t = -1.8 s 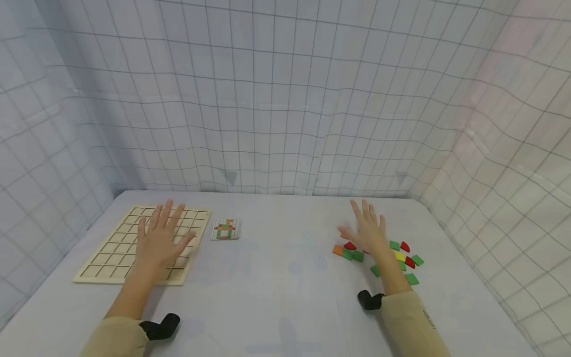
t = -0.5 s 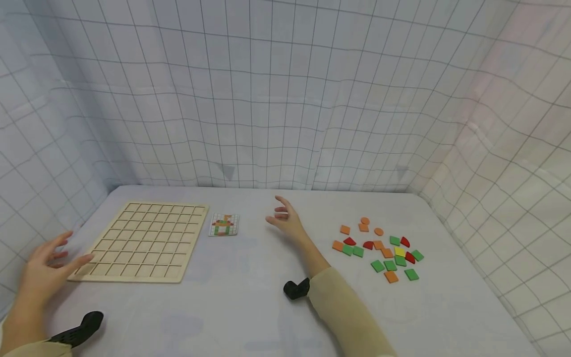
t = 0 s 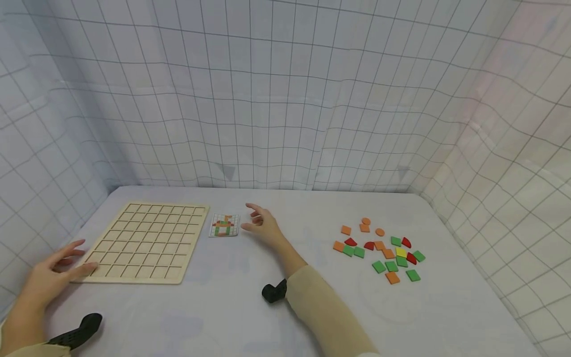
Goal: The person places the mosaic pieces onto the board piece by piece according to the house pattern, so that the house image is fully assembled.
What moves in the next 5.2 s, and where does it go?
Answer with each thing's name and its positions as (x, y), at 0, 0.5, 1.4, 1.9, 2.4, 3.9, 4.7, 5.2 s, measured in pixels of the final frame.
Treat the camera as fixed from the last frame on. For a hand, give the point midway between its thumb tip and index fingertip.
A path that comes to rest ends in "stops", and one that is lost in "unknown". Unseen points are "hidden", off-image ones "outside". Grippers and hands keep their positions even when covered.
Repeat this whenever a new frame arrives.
wooden grid board: (145, 241) (145, 241) (149, 242) (162, 244) (178, 245) (235, 251) (253, 253) (257, 253)
house pattern card: (224, 225) (224, 225) (226, 226) (237, 226) (257, 226) (299, 227) (312, 229) (313, 230)
left hand: (84, 247) (91, 251) (98, 257) (110, 259) (127, 263) (191, 271) (210, 272) (212, 273)
right hand: (235, 214) (225, 221) (227, 226) (238, 226) (258, 227) (298, 229) (312, 230) (313, 230)

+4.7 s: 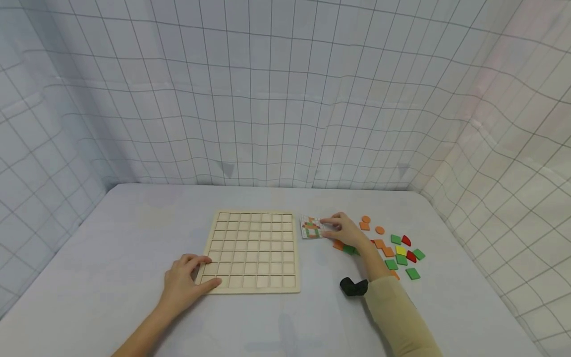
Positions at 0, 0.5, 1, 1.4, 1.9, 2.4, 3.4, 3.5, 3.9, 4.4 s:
right hand: (312, 228) (313, 227) (314, 228) (318, 228) (319, 228) (319, 229) (347, 227) (350, 230) (356, 245) (353, 252)

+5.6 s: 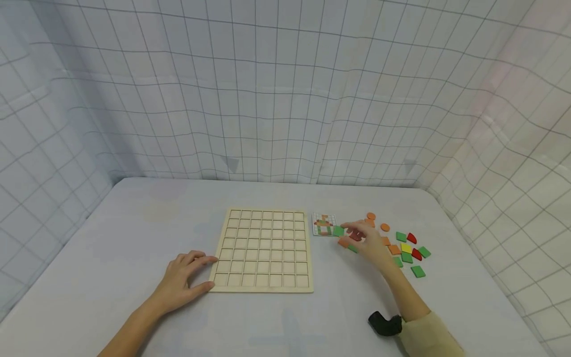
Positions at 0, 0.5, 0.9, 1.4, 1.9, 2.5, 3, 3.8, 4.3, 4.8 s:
green square tile: (338, 231) (290, 232) (261, 240) (240, 252) stops
right hand: (331, 233) (282, 234) (253, 242) (232, 253) (231, 254) (231, 255) (250, 237) (327, 234) (345, 242) (346, 247)

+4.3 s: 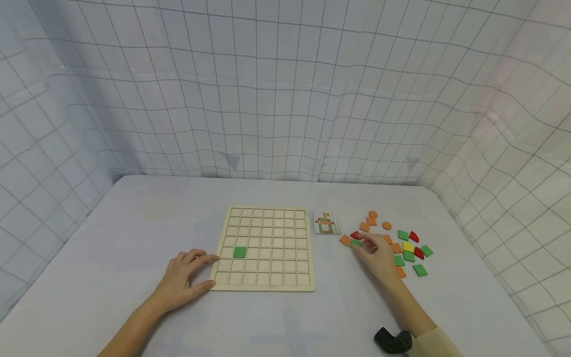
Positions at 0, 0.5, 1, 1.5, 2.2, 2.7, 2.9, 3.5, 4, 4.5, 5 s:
green square tile: (355, 244) (356, 245) (355, 243) (348, 234) (292, 232) (250, 252) (242, 260) (237, 264) stops
right hand: (346, 240) (347, 246) (348, 246) (339, 236) (284, 234) (243, 253) (234, 260) (230, 265) (230, 265) (240, 249) (288, 232)

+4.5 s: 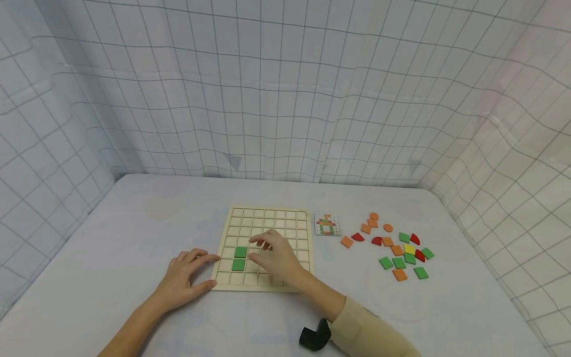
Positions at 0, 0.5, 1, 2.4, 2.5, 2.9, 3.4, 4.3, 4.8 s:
green square tile: (385, 263) (385, 263) hidden (385, 262) (385, 261) (383, 258) (360, 246) (276, 254) (245, 270)
right hand: (241, 249) (289, 233) (339, 231) (378, 262) (379, 262) (376, 259) (353, 248) (270, 256) (238, 272)

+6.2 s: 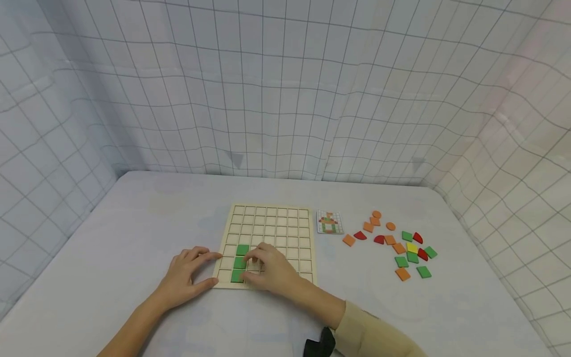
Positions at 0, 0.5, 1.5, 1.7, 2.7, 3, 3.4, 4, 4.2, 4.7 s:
orange square tile: (349, 240) (349, 240) (349, 240) (349, 240) (336, 234) (313, 238) (280, 252) (253, 275) stops
right hand: (235, 268) (293, 229) (342, 241) (342, 242) (329, 237) (307, 242) (274, 254) (247, 276) stops

